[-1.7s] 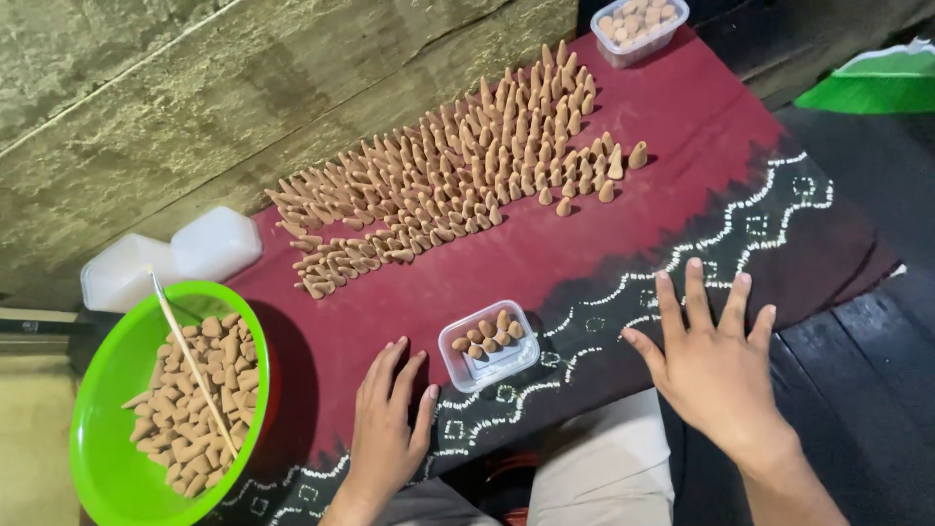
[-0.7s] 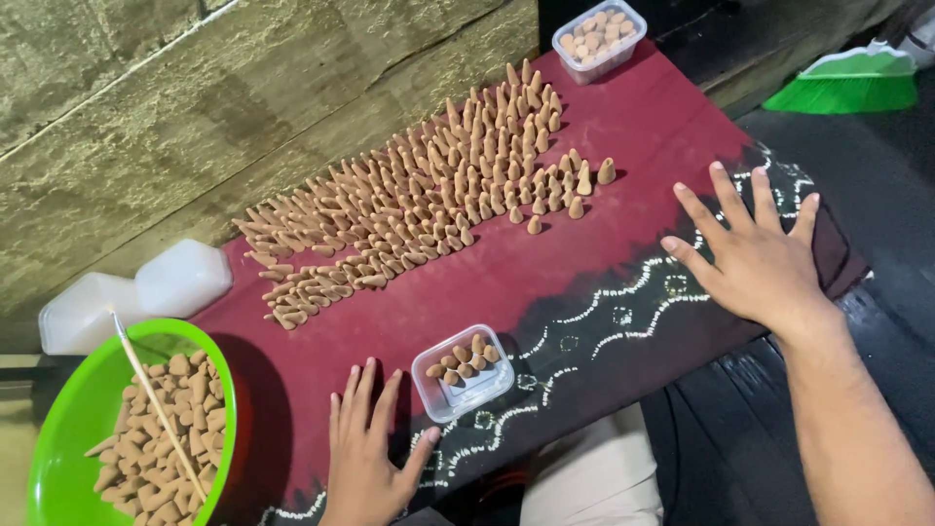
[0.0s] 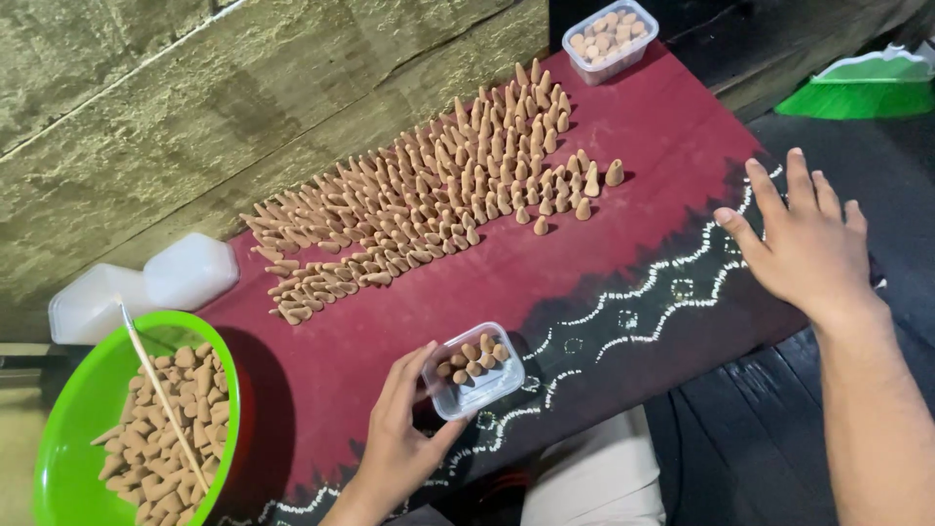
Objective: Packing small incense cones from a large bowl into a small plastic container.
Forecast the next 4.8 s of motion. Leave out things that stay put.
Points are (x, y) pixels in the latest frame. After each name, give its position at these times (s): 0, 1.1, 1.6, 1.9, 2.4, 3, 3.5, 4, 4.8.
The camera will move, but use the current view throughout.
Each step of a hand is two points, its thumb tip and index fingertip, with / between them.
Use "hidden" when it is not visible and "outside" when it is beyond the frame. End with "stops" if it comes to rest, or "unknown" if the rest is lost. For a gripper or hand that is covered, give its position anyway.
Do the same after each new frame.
small clear plastic container: (473, 371) (507, 351) stops
brown incense cone: hidden hidden hidden hidden hidden (450, 279) hidden hidden (518, 360)
left hand: (471, 412)/(437, 345) (441, 227)/(451, 197) (427, 179)/(454, 181) (431, 176)/(450, 179) (425, 186)/(445, 181) (444, 280)/(434, 284) (517, 367)/(519, 357) (532, 349)/(528, 349) (448, 408)/(454, 376)

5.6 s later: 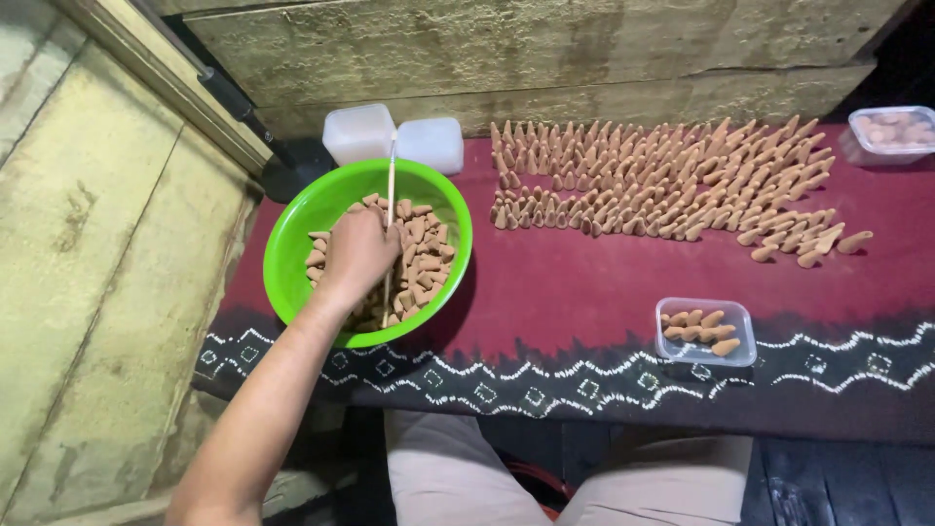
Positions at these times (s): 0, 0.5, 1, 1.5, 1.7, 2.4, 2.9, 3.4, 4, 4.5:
wooden paintbrush: (390, 231) (590, 307) (695, 438) (704, 473) (712, 471) (695, 453) (691, 452) (696, 449) (699, 447) (561, 250)
left hand: (397, 233)/(384, 235) (550, 343)/(546, 335) (521, 321)/(546, 310) (521, 318)/(539, 297) (524, 318)/(542, 294) (511, 295)/(518, 263) (493, 279)/(494, 239) (489, 274)/(484, 231) (496, 276)/(490, 233) (501, 279)/(503, 241)

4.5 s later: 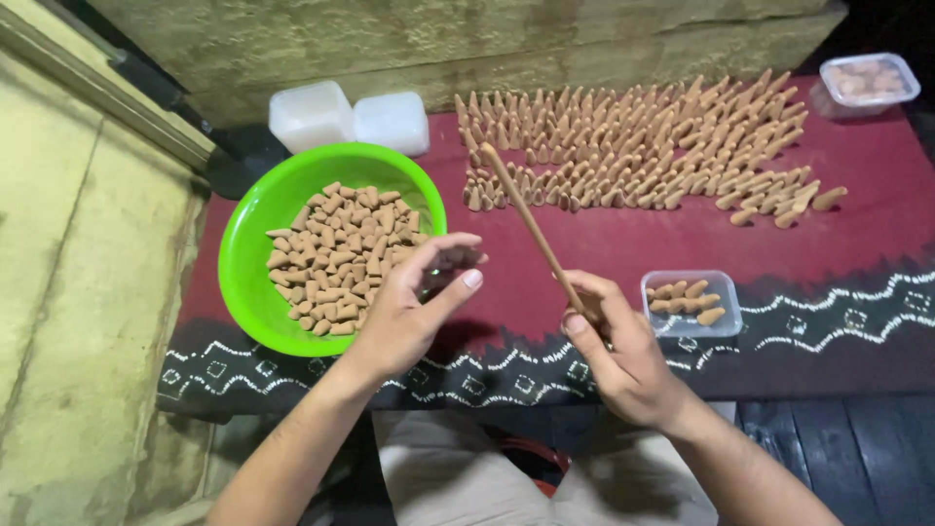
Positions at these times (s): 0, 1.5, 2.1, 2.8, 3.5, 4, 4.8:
small clear plastic container: (690, 304) (690, 304) (690, 304) (694, 303) (696, 299) (680, 279) (673, 276)
wooden paintbrush: (544, 245) (343, 235) (333, 255) stops
brown incense cone: (786, 218) (786, 218) (786, 218) (786, 218) (788, 221) (792, 208) (680, 293)
left hand: (482, 281)/(480, 238) (356, 265)/(342, 224) (567, 308)/(560, 266) (675, 301)/(683, 246) (675, 333)/(699, 260) (660, 308)/(672, 237) (652, 307)/(665, 233)
right hand: (576, 320)/(558, 282) (797, 273)/(789, 255) (881, 185)/(876, 171) (787, 217)/(795, 213) (790, 218)/(793, 217) (802, 205)/(803, 203) (715, 306)/(691, 296)

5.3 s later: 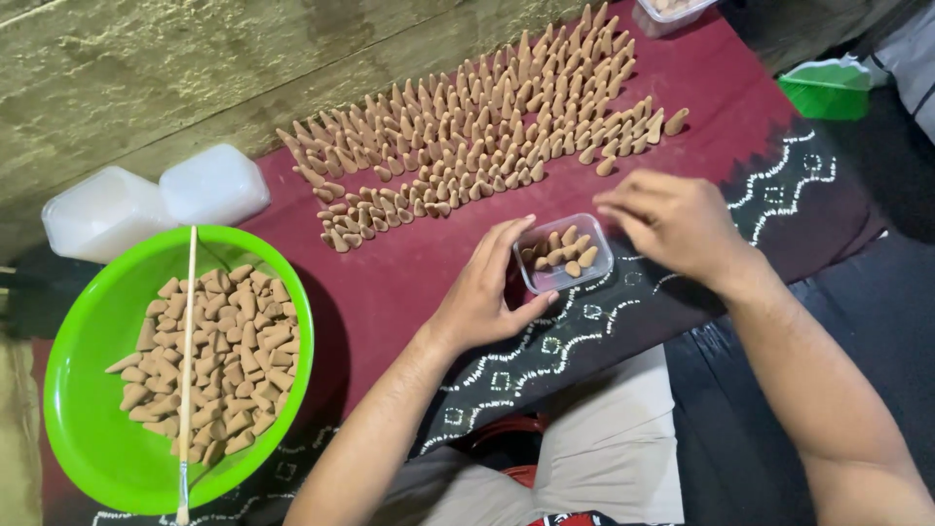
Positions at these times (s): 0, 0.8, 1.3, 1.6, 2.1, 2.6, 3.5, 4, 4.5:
brown incense cone: (605, 167) (560, 267) stops
brown incense cone: hidden hidden hidden hidden hidden hidden (607, 80) (596, 114) (526, 253)
left hand: (551, 296)/(533, 219) (554, 296)/(533, 218) (554, 297)/(533, 218) (550, 292)/(527, 215) (501, 243)/(501, 211) (507, 240)/(504, 210) (515, 243)/(508, 213) (523, 245)/(515, 219) (529, 264)/(519, 243)
right hand: (608, 217)/(599, 209) (591, 274)/(569, 268) (593, 279)/(562, 269) (592, 233)/(573, 222) (646, 119)/(642, 103) (646, 93)/(642, 77) (615, 94)/(605, 76) (622, 108)/(617, 103) (555, 238)/(552, 235)

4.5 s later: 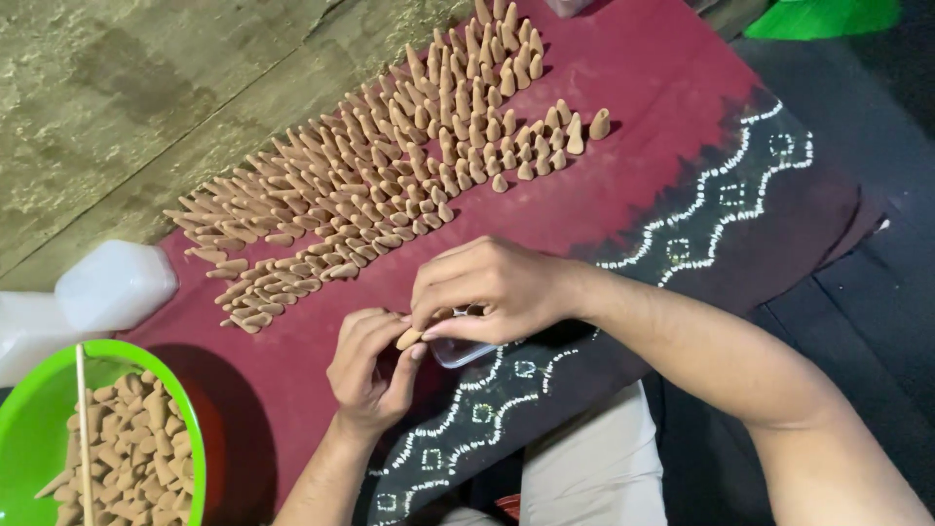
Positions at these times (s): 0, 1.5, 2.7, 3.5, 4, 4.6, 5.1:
small clear plastic container: (465, 333) (465, 333) (465, 333) (453, 321) (461, 321) (394, 420) (355, 467)
brown incense cone: (409, 338) (448, 333) (351, 487) stops
left hand: (422, 343)/(408, 320) (437, 346)/(436, 333) (435, 343)/(436, 342) (412, 346)/(395, 312) (444, 374)/(411, 363) (380, 469)/(353, 462) (360, 516)/(286, 473)
right hand: (423, 331)/(414, 331) (460, 343)/(464, 346) (452, 227)/(452, 239) (481, 188)/(478, 197) (462, 248)/(453, 235) (416, 397)/(395, 369) (411, 367)/(389, 334)

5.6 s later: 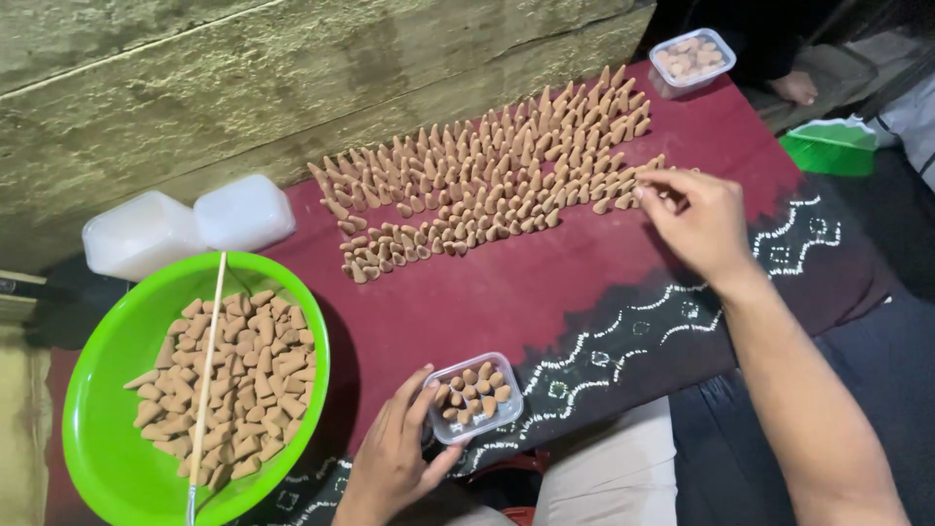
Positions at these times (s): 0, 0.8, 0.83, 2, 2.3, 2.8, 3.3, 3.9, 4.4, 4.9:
small clear plastic container: (473, 397) (472, 400) (472, 399) (465, 401) (462, 403) stops
brown incense cone: (638, 196) (609, 194) (603, 215) (494, 373) (439, 399) (459, 395) (444, 412) (423, 420) (424, 404) hidden
left hand: (460, 441)/(434, 384) (464, 439)/(432, 381) (465, 439)/(432, 381) (456, 442)/(425, 380) (451, 443)/(419, 390) (453, 439)/(427, 406) (454, 437)/(430, 393) (450, 441)/(418, 401) stops
right hand: (634, 193)/(634, 177) (617, 192)/(613, 182) (613, 213)/(608, 201) (498, 376)/(500, 371) (446, 404)/(442, 403) (463, 399)/(464, 393) (448, 418)/(446, 414) (432, 425)/(422, 426) (436, 413)/(427, 412) (472, 391)/(457, 388)

